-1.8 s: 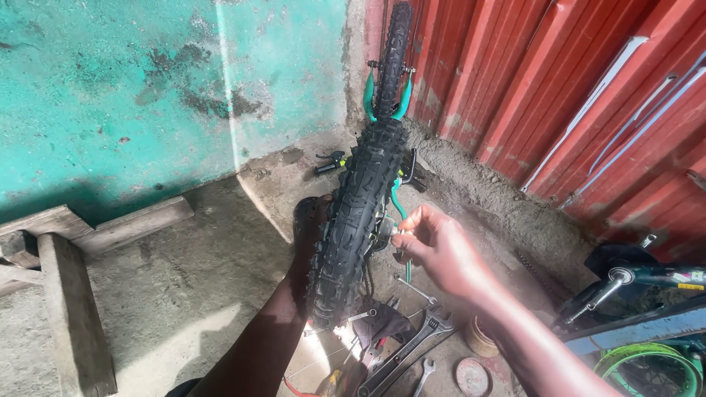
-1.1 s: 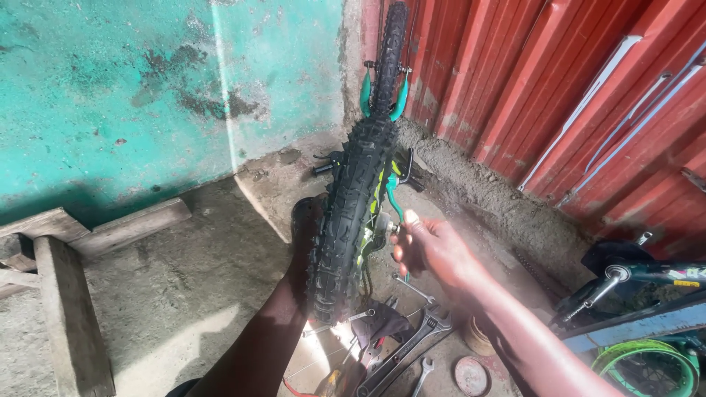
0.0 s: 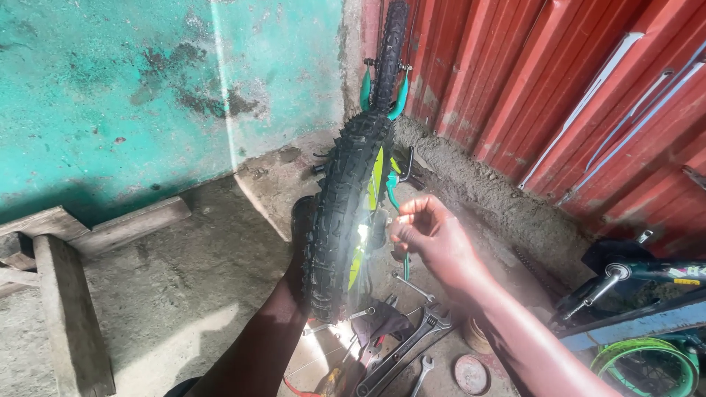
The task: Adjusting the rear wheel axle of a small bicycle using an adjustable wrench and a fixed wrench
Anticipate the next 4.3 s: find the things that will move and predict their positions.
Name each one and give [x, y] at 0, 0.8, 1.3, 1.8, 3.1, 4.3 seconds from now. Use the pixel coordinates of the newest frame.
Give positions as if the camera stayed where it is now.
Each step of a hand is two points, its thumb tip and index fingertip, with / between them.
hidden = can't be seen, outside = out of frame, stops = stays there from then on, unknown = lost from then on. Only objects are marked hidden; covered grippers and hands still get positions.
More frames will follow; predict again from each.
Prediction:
left hand: [333, 264]/[326, 257] [332, 268]/[326, 259] [334, 268]/[328, 259] [332, 269]/[326, 259] [333, 269]/[327, 256] [361, 225]/[351, 209]
right hand: [387, 229]/[396, 222] [390, 225]/[393, 221] [386, 231]/[397, 225] [397, 207]/[398, 238] [399, 229]/[396, 218] [401, 216]/[398, 252]

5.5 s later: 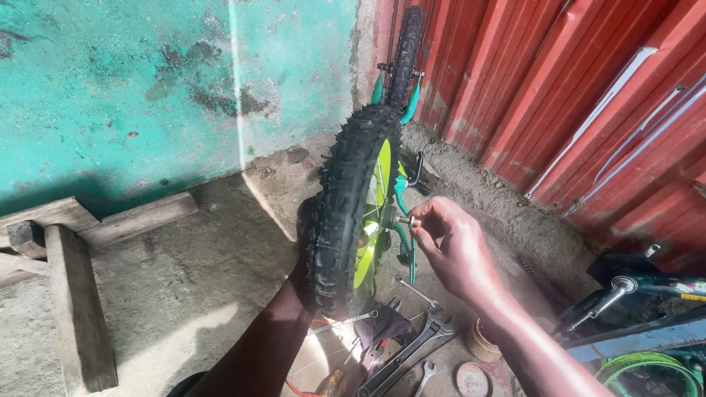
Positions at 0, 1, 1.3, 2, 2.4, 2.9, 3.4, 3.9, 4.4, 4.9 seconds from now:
small bicycle wheel with black tire and lime rim: [356, 214] [359, 216] [359, 216] [362, 213] [363, 206] [367, 212] [360, 217] [369, 212] [372, 214] [380, 219]
left hand: [359, 220]/[350, 202] [332, 255]/[329, 244] [331, 255]/[330, 245] [328, 257]/[329, 250] [324, 258]/[327, 252] [324, 258]/[329, 256] [352, 195]/[359, 200] [354, 185]/[364, 194] [348, 187]/[355, 190] [351, 187]/[354, 200]
right hand: [404, 233]/[412, 222] [417, 219]/[413, 231] [411, 212]/[410, 234] [420, 207]/[415, 227] [418, 205]/[415, 225] [420, 206]/[418, 239] [421, 213]/[416, 244] [411, 228]/[412, 254] [417, 228]/[407, 261] [410, 243]/[419, 271]

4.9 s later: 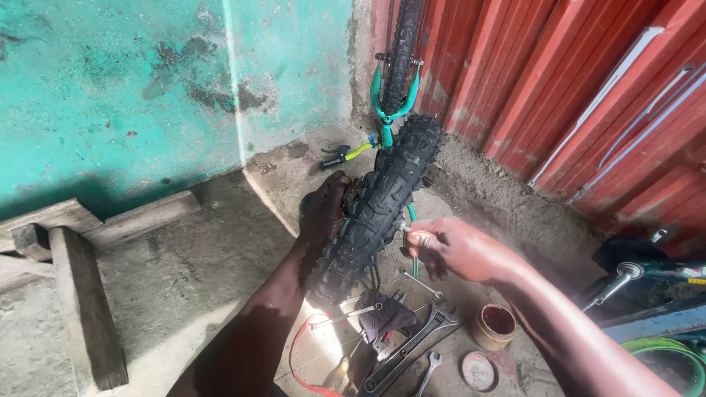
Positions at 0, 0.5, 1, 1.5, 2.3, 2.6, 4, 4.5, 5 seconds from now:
small bicycle wheel with black tire and lime rim: [376, 210] [377, 207] [375, 199] [377, 199] [439, 185] [446, 200] [454, 195] [444, 204] [445, 220]
left hand: [346, 178]/[351, 191] [356, 190]/[354, 184] [353, 182]/[366, 194] [372, 189]/[382, 187] [388, 174]/[379, 163] [379, 175]/[393, 191] [374, 274]/[364, 278] [402, 211]/[399, 211] [402, 305]/[394, 301]
right hand: [407, 233]/[417, 260] [416, 231]/[422, 241] [419, 200]/[420, 231] [419, 210]/[432, 244] [428, 185]/[411, 205] [431, 183]/[419, 202] [457, 205]/[459, 216] [464, 203]/[474, 201] [453, 233]/[467, 225]

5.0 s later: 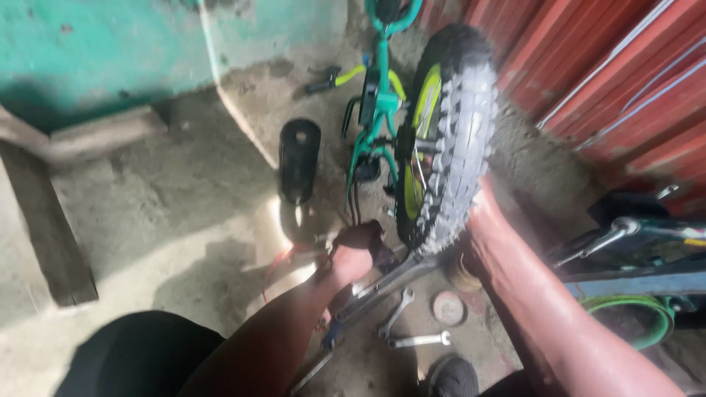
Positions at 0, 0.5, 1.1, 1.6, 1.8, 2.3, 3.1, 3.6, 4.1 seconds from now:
small bicycle wheel with black tire and lime rim: [443, 143] [421, 170] [397, 259] [399, 250] [422, 255] [471, 158] [474, 119] [453, 96] hidden
red-handled pliers: [360, 265] [360, 265] [360, 261] [360, 257] [361, 264] [364, 161] [383, 133] [376, 138] hidden
left hand: [384, 235]/[376, 231] [364, 265]/[363, 261] [365, 261]/[356, 250] [362, 264]/[356, 254] [367, 259]/[363, 282] [367, 205]/[356, 229] [381, 195]/[377, 177] [379, 167]/[390, 149] unknown
right hand: [451, 160]/[470, 151] [416, 216]/[436, 206] [392, 242]/[405, 239] [408, 242]/[410, 257] [419, 223]/[420, 235] [442, 176]/[441, 178] [435, 160]/[437, 151] [432, 98]/[437, 85] [522, 102]/[487, 117]

